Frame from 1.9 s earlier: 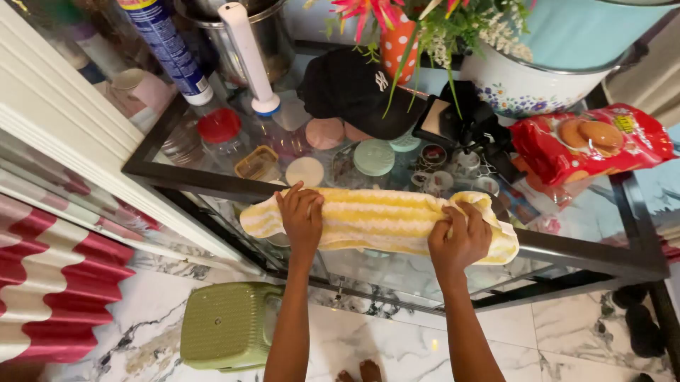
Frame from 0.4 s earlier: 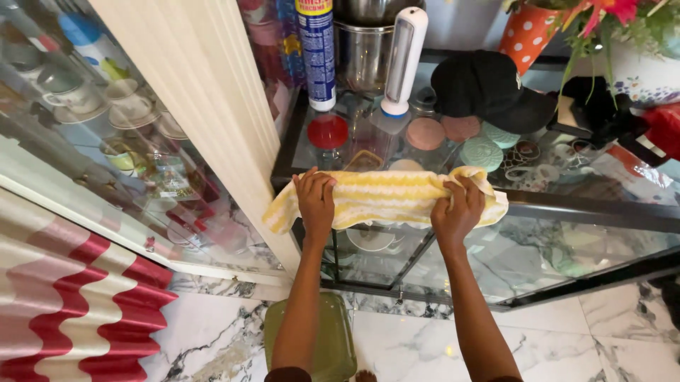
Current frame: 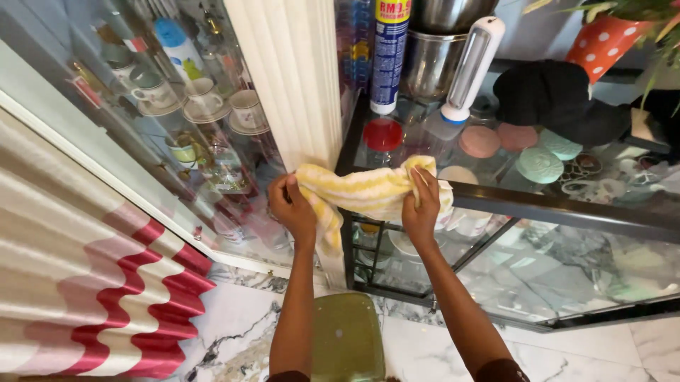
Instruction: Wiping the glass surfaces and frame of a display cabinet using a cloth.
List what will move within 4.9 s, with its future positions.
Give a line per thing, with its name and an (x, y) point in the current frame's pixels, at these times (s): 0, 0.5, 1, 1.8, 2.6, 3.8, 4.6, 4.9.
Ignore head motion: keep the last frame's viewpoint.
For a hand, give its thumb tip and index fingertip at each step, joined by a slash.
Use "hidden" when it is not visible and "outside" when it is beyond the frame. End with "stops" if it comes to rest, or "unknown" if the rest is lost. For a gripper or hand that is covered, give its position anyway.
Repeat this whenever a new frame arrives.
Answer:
yellow and white striped cloth: (363, 191) (302, 177) (301, 151) (302, 172) (336, 272) (224, 238) (248, 179) (254, 193)
left hand: (292, 178)/(293, 178) (304, 168)/(293, 153) (301, 149)/(293, 128) (317, 170)/(314, 155) (326, 268)/(315, 247) (172, 233)/(175, 224) (208, 172)/(199, 162) (215, 187)/(208, 180)
right hand: (413, 197)/(411, 169) (320, 162)/(331, 139) (334, 151)/(335, 104) (326, 158)/(334, 137) (352, 262)/(359, 239) (271, 244)/(282, 238) (290, 180)/(299, 177) (296, 195)/(304, 193)

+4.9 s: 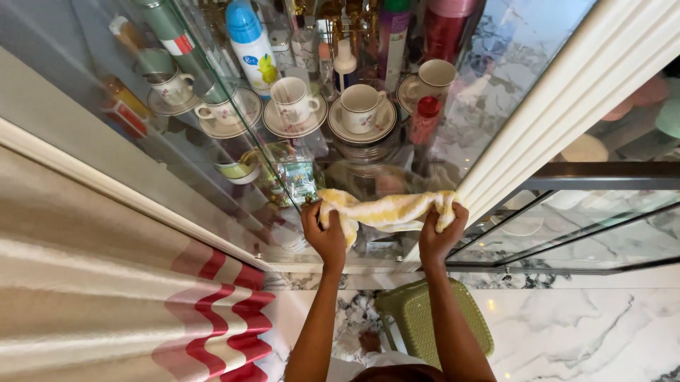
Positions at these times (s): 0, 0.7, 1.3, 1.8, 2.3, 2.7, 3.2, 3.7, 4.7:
yellow and white striped cloth: (385, 211) (384, 161) (382, 209) (353, 199) (284, 162) (283, 199) (271, 198) (221, 184) (216, 202)
left hand: (333, 210)/(323, 203) (311, 154)/(301, 152) (334, 205)/(325, 200) (297, 195)/(286, 192) (214, 154)/(204, 152) (234, 191)/(225, 186) (219, 193)/(210, 191) (162, 178)/(152, 174) (165, 197)/(156, 194)
right hand: (436, 205)/(449, 202) (470, 144)/(488, 138) (435, 199)/(449, 192) (413, 195)/(427, 189) (356, 146)/(367, 142) (337, 194)/(344, 187) (334, 194)/(344, 189) (297, 174)/(303, 172) (258, 192)/(258, 185)

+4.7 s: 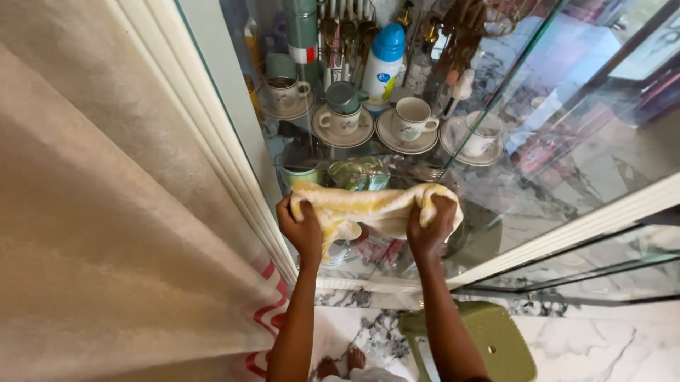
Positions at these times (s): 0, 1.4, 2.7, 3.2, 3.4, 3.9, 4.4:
yellow and white striped cloth: (370, 208) (337, 227) (347, 227) (367, 242) (387, 233) (388, 242) (409, 235)
left hand: (304, 201)/(295, 197) (286, 223)/(280, 220) (298, 217)/(293, 214) (321, 236)/(315, 235) (338, 226)/(332, 223) (344, 234)/(338, 231) (359, 229)/(354, 225)
right hand: (419, 199)/(433, 192) (374, 221)/(380, 213) (403, 228)/(414, 224) (420, 239)/(427, 236) (445, 227)/(454, 225) (438, 238)/(447, 237) (469, 225)/(479, 223)

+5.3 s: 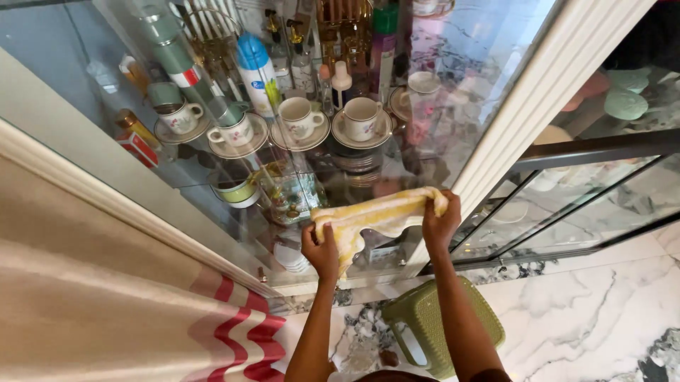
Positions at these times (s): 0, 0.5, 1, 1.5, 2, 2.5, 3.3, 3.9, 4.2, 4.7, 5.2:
yellow and white striped cloth: (376, 215) (401, 199) (407, 217) (430, 185) (426, 193) (440, 164) (426, 212) (432, 202) (414, 210) (347, 189) (306, 214)
left hand: (327, 224)/(321, 225) (343, 201)/(337, 202) (357, 214)/(350, 212) (373, 184)/(363, 183) (373, 189)/(366, 187) (378, 164)/(369, 162) (377, 211)/(369, 208) (377, 200)/(369, 198) (363, 210)/(355, 209) (283, 185)/(273, 183) (248, 208)/(240, 205)
right hand: (431, 198)/(439, 192) (467, 176)/(477, 172) (460, 202)/(471, 197) (499, 155)/(514, 152) (483, 173)/(496, 170) (514, 137)/(532, 134) (478, 197)/(490, 192) (491, 182)/(504, 177) (471, 190)/(482, 185) (412, 163)/(423, 159) (368, 193)/(376, 189)

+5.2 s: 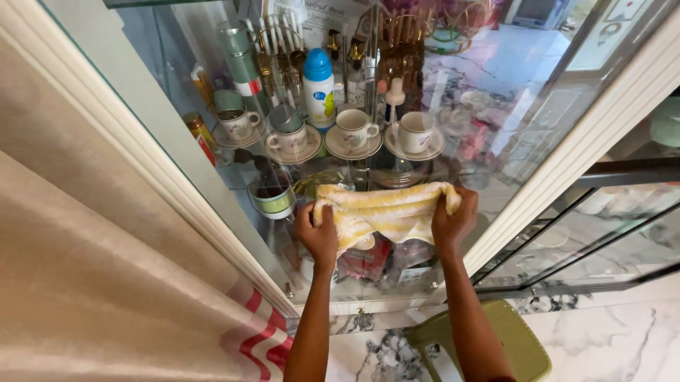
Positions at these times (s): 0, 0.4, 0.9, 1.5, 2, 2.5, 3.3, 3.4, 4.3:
yellow and white striped cloth: (382, 212) (340, 208) (293, 206) (277, 227) (283, 221) (338, 212) (394, 208) (396, 209) (449, 211)
left hand: (327, 207)/(319, 204) (276, 202)/(267, 201) (226, 203)/(218, 202) (223, 224)/(217, 220) (227, 218)/(217, 217) (279, 209)/(271, 207) (343, 203)/(334, 201) (345, 202)/(336, 200) (398, 209)/(391, 212)
right hand: (443, 193)/(453, 188) (409, 180)/(420, 175) (356, 176)/(364, 170) (332, 202)/(338, 198) (347, 190)/(351, 188) (399, 187)/(407, 182) (453, 192)/(462, 187) (456, 191)/(464, 185) (503, 191)/(512, 185)

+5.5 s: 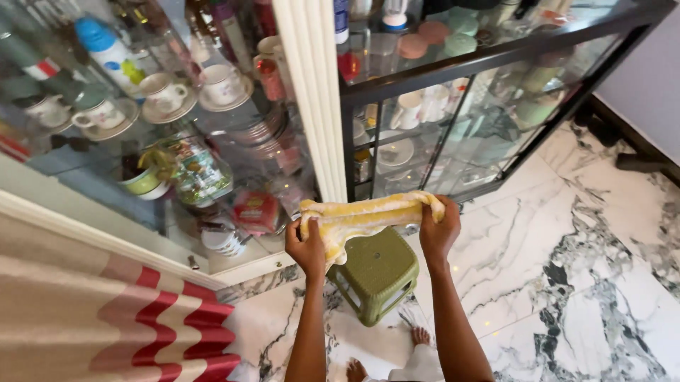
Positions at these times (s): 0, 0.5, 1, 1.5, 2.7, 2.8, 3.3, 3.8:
yellow and white striped cloth: (367, 218) (464, 175) (453, 137) (429, 75) (524, 54) (525, 57) (531, 52) (557, 46)
left hand: (312, 218)/(306, 221) (410, 164)/(404, 156) (403, 136)/(395, 127) (373, 71)/(365, 61) (477, 57)/(477, 48) (481, 59)/(481, 48) (479, 58)/(479, 45) (506, 51)/(503, 37)
right hand: (428, 203)/(435, 197) (528, 176)/(528, 165) (511, 132)/(513, 121) (470, 66)/(477, 45) (563, 26)/(568, 21) (564, 28)/(569, 22) (574, 24)/(579, 15) (606, 20)/(610, 9)

